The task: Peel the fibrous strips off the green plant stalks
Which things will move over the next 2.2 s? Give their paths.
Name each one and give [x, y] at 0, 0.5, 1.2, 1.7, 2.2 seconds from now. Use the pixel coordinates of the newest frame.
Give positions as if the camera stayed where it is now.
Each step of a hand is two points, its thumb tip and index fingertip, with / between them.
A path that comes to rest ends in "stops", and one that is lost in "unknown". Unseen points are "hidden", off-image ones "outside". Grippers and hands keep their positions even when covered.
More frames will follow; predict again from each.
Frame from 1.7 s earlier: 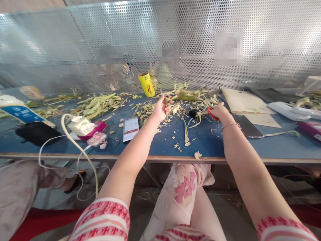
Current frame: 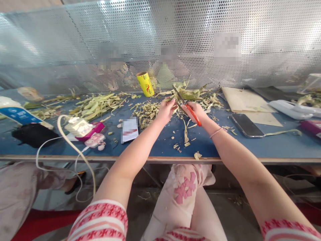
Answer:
right hand: [180, 106]/[189, 112] [184, 108]/[189, 101] stops

